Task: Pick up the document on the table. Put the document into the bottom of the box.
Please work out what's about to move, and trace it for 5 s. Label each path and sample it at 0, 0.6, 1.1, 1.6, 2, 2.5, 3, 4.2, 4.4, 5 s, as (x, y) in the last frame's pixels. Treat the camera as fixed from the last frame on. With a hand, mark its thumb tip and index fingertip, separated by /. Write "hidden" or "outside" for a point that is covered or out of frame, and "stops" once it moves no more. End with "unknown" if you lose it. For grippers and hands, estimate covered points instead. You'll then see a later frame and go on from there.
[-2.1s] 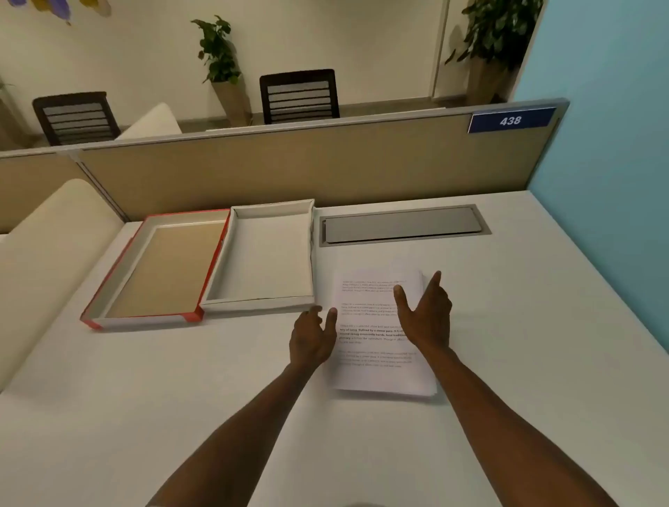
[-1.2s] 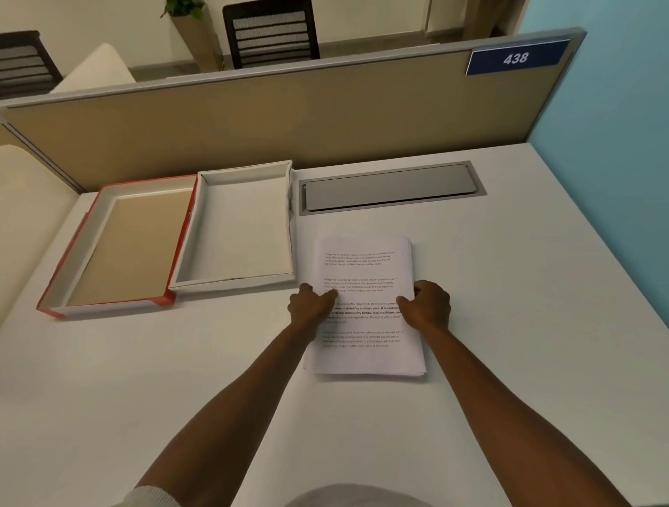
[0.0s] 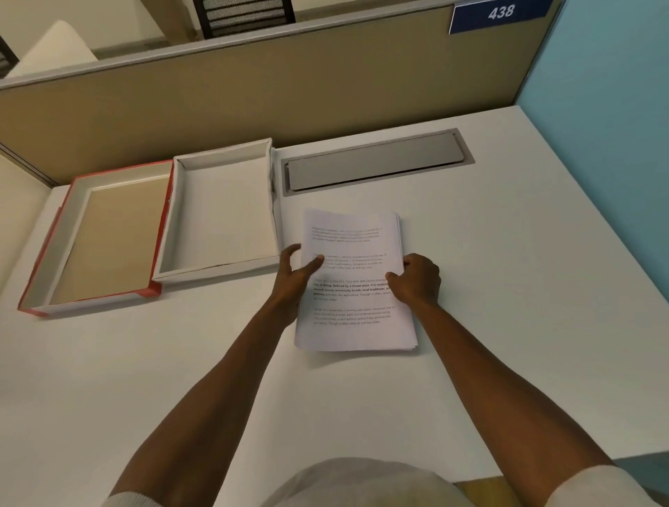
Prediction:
stack of printed white pages: (353, 279) (353, 278) (354, 267) (341, 237) (339, 247) (347, 256) (335, 262) (136, 220) (142, 208) (157, 187)
left hand: (324, 258)/(307, 252) (334, 260)/(322, 262) (332, 254)/(319, 247) (312, 240)/(295, 226) (315, 258)/(299, 241) (322, 272)/(308, 254) (308, 285)/(299, 267) (156, 226)/(154, 223) (162, 211)/(160, 213) (185, 200)/(178, 199)
right hand: (387, 275)/(399, 275) (388, 272)/(400, 270) (382, 238)/(401, 250) (392, 208)/(387, 211) (373, 241)/(388, 228) (381, 251)/(399, 233) (371, 277)/(390, 249) (220, 215)/(240, 212) (220, 203)/(239, 204) (230, 190)/(250, 189)

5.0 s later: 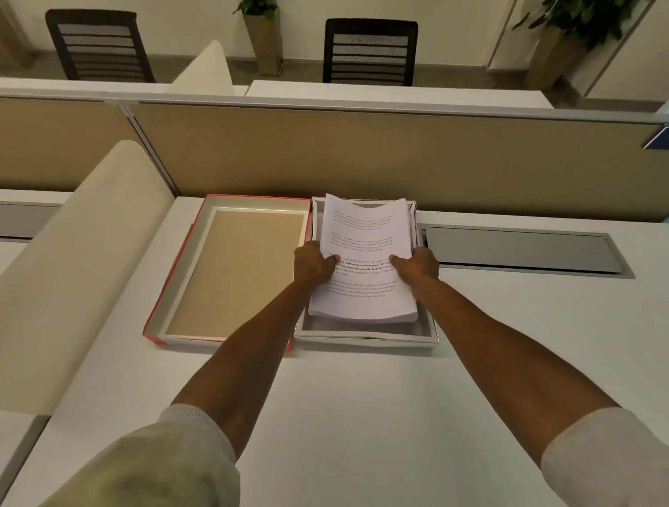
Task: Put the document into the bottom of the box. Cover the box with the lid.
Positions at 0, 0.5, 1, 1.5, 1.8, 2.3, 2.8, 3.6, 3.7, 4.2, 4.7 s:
stack of printed white pages: (364, 257) (364, 262) (361, 263) (357, 287) (357, 287) (357, 287) (357, 287) (357, 287) (357, 287) hidden hidden
orange-edged box lid: (236, 269) (236, 269) (236, 269) (236, 269) (236, 269) (239, 270) (226, 259) (299, 216) (303, 236) (345, 248) (363, 253)
left hand: (341, 256)/(326, 251) (344, 267)/(324, 239) (342, 272)/(336, 269) (333, 296)/(323, 282) (239, 316)/(216, 298) (179, 333)/(159, 337) (175, 312)/(129, 294) (310, 319)/(259, 262) (277, 305)/(253, 274) (302, 316)/(271, 299) (328, 318)/(308, 295)
right hand: (390, 257)/(404, 258) (389, 269)/(406, 260) (377, 291)/(390, 273) (340, 306)/(354, 284) (287, 356)/(286, 324) (282, 372)/(281, 333) (267, 330)/(283, 301) (282, 251)/(314, 228) (303, 253)/(331, 229) (413, 271)/(420, 260) (428, 291)/(428, 284)

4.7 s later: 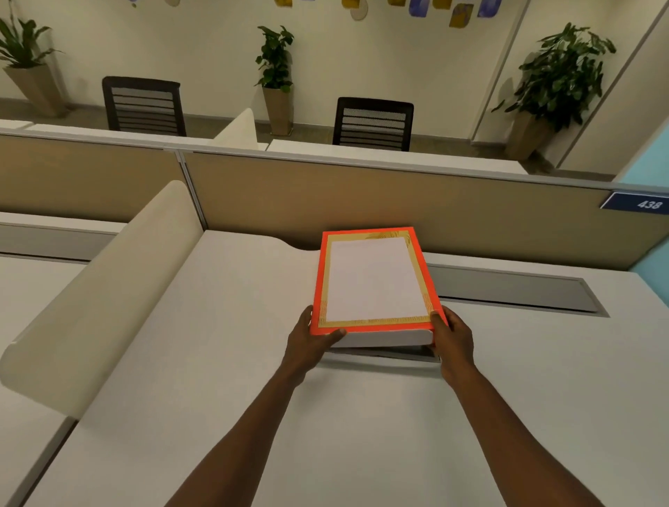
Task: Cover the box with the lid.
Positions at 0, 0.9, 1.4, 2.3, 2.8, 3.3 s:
orange-edged box lid: (373, 281) (377, 290) (375, 297) stops
left hand: (346, 330)/(327, 312) (327, 325)/(317, 311) (323, 336)/(313, 321) (341, 311)/(329, 292) (353, 305)/(337, 278) (343, 325)/(322, 299)
right hand: (431, 312)/(430, 308) (436, 329)/(439, 329) (431, 345)/(434, 342) (393, 325)/(410, 304) (388, 312)/(407, 289) (400, 341)/(426, 318)

